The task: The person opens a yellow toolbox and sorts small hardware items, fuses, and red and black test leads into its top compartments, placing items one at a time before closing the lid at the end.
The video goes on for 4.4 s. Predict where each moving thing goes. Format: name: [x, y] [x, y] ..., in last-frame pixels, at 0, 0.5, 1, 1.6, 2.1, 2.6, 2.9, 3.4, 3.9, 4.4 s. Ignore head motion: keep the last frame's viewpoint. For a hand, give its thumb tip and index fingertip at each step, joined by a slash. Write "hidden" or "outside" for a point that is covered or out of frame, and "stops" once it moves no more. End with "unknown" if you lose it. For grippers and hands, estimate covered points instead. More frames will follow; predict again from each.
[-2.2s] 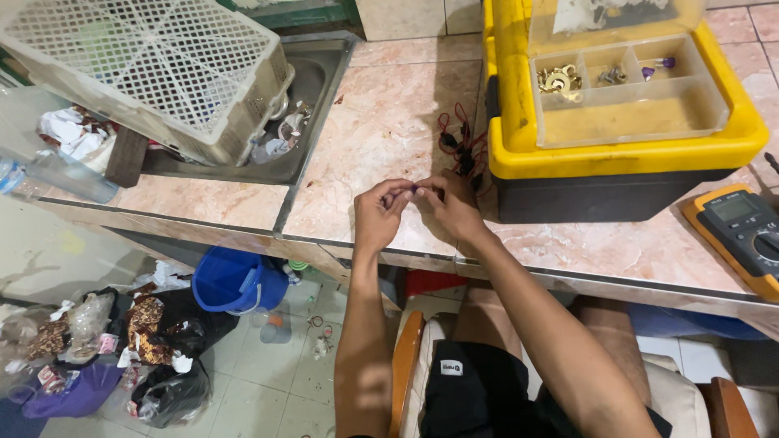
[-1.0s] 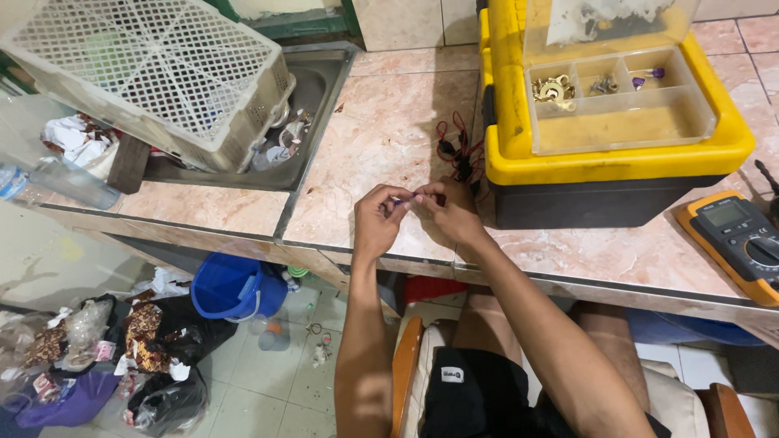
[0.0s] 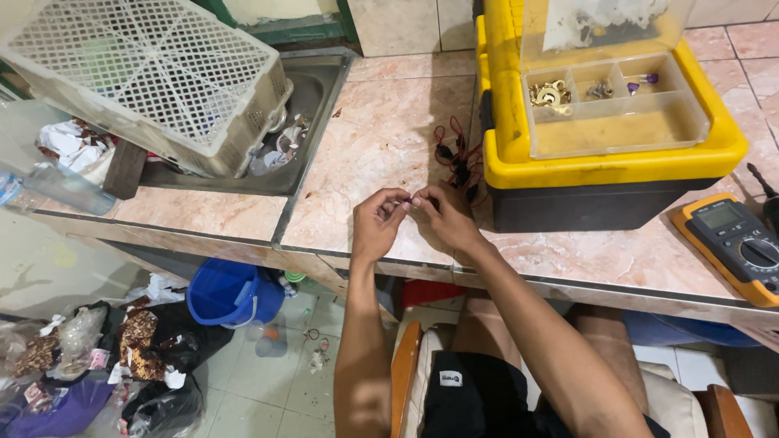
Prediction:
small purple fuse: [410, 202] [411, 198] [411, 218] [591, 142] [640, 68] hidden hidden hidden hidden hidden
left hand: [408, 204]/[407, 196] [411, 202]/[410, 192] [410, 223]/[407, 214] [576, 157]/[577, 140] [601, 83]/[637, 63] [602, 78]/[642, 56] [462, 91]/[466, 72] [398, 204]/[394, 185] [399, 208]/[399, 196] [399, 206]/[397, 191]
right hand: [415, 200]/[419, 200] [418, 198]/[419, 194] [421, 224]/[423, 213] [601, 154]/[610, 131] [644, 79]/[641, 61] [633, 87]/[632, 64] [612, 65]/[620, 56] [405, 204]/[403, 189] [409, 209]/[408, 205] [406, 199]/[411, 183]

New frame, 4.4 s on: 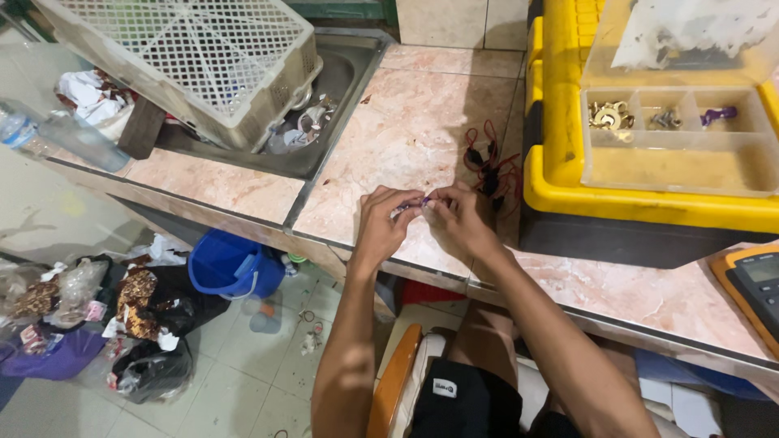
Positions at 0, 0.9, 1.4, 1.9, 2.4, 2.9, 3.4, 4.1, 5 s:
small purple fuse: [425, 200] [424, 206] [423, 205] [422, 206] [430, 205] [645, 205] [728, 107] hidden hidden
left hand: [421, 210]/[421, 194] [423, 213]/[420, 202] [421, 208]/[417, 200] [421, 210]/[420, 203] [428, 208]/[430, 202] [635, 208]/[653, 196] [735, 105]/[739, 87] [699, 100]/[711, 85] [412, 206]/[416, 194]
right hand: [428, 202]/[435, 186] [426, 210]/[425, 205] [426, 215]/[427, 215] [425, 212]/[425, 210] [437, 213]/[436, 206] [648, 223]/[659, 208] [745, 116]/[748, 106] outside [418, 211]/[420, 202]

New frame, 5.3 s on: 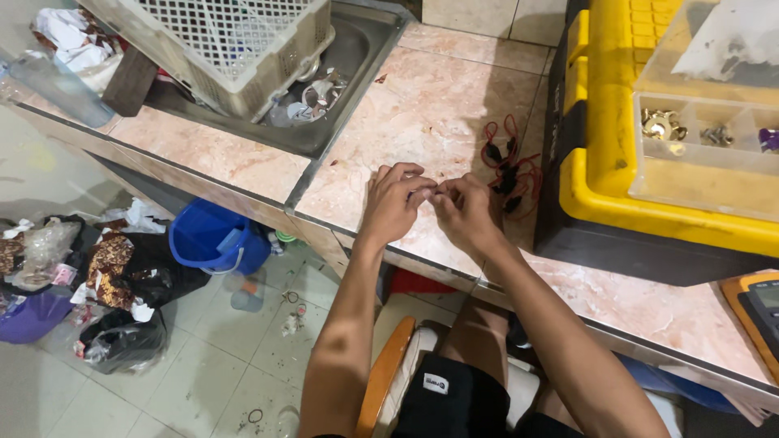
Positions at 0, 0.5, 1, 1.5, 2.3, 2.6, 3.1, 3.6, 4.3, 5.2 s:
small purple fuse: [436, 191] [435, 192] [434, 193] [437, 197] [439, 192] [441, 195] [526, 264] outside outside hidden
left hand: [430, 192]/[433, 183] [429, 193]/[430, 182] [432, 196]/[432, 188] [433, 192]/[432, 189] [432, 193]/[432, 190] [433, 194]/[433, 191] [505, 254]/[506, 241] [778, 235]/outside outside [540, 108]/[548, 95]
right hand: [432, 195]/[438, 192] [435, 193]/[434, 187] [437, 193]/[435, 194] [439, 195]/[436, 200] [437, 200]/[438, 187] [439, 203]/[441, 192] [512, 254]/[520, 244] [777, 244]/outside outside [729, 214]/[731, 203]

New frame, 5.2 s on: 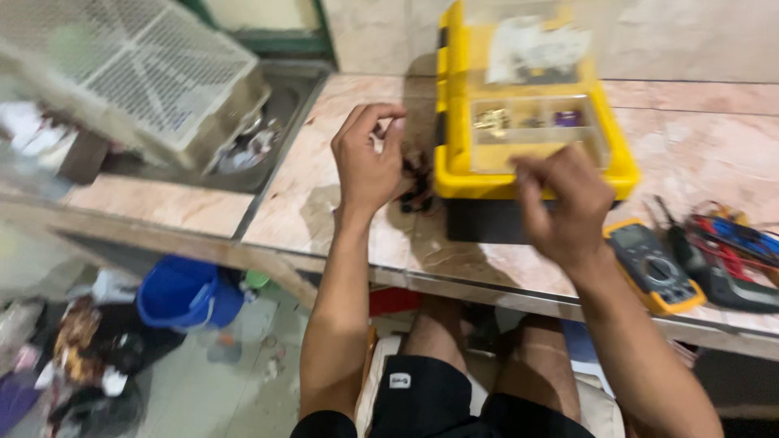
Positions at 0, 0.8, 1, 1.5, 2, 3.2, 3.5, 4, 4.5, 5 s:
small purple fuse: hidden [357, 208] [358, 207] [360, 207] [364, 207] [360, 205] [357, 208] [361, 217] [461, 223] [563, 119]
left hand: [397, 123]/[398, 114] [351, 210]/[352, 197] [353, 209]/[355, 200] [356, 209]/[355, 196] [361, 211]/[359, 201] [357, 209]/[350, 199] [357, 210]/[352, 206] [361, 220]/[360, 217] [456, 225]/[457, 214] [561, 123]/[563, 113]
right hand: [525, 170]/[520, 161] [361, 214]/[362, 204] [364, 213]/[365, 205] [368, 210]/[366, 201] [364, 213]/[365, 203] [371, 209]/[363, 196] [362, 213]/[359, 205] [367, 218]/[366, 212] [469, 228]/[471, 216] [572, 127]/[575, 117]

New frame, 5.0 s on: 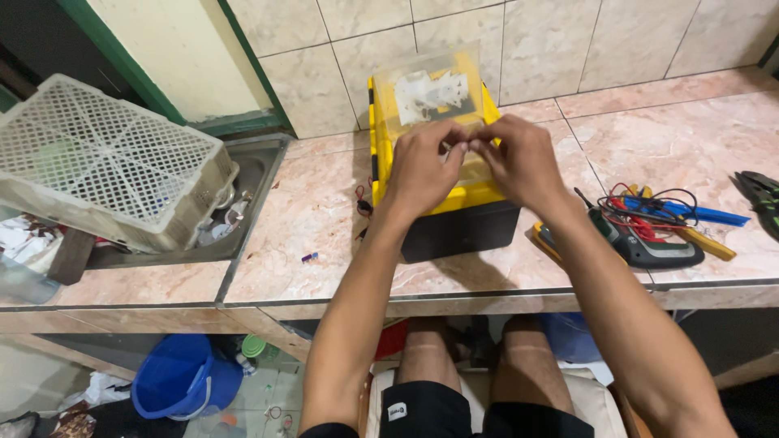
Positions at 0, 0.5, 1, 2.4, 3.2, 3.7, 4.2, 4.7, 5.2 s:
left hand: [463, 145]/[463, 137] [463, 129]/[464, 127] [453, 111]/[455, 103] [313, 249]/[314, 236] [317, 252]/[316, 243] stops
right hand: [476, 147]/[476, 139] [475, 140]/[474, 131] [476, 117]/[480, 114] [324, 252]/[323, 246] stops

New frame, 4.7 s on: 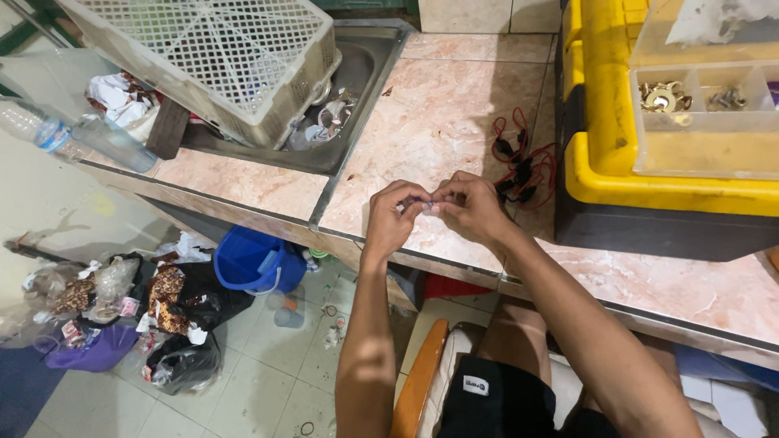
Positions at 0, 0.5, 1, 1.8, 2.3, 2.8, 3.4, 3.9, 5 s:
small purple fuse: [431, 202] [430, 199] [430, 209] [648, 281] outside [750, 97] hidden hidden hidden
small purple fuse: [433, 219] [433, 219] [433, 219] [433, 219] [433, 219] [433, 219] [433, 219] hidden [416, 202]
left hand: [429, 205]/[429, 196] [430, 207]/[431, 194] [427, 213]/[425, 203] [643, 285]/[648, 274] outside [738, 89]/[724, 83] [750, 70]/[741, 64] [471, 142]/[470, 133] [410, 204]/[410, 196]
right hand: [434, 210]/[434, 199] [433, 204]/[433, 197] [436, 213]/[434, 201] [652, 281]/[667, 275] outside [747, 107]/[745, 89] outside [517, 239]/[511, 229] [422, 207]/[420, 194]

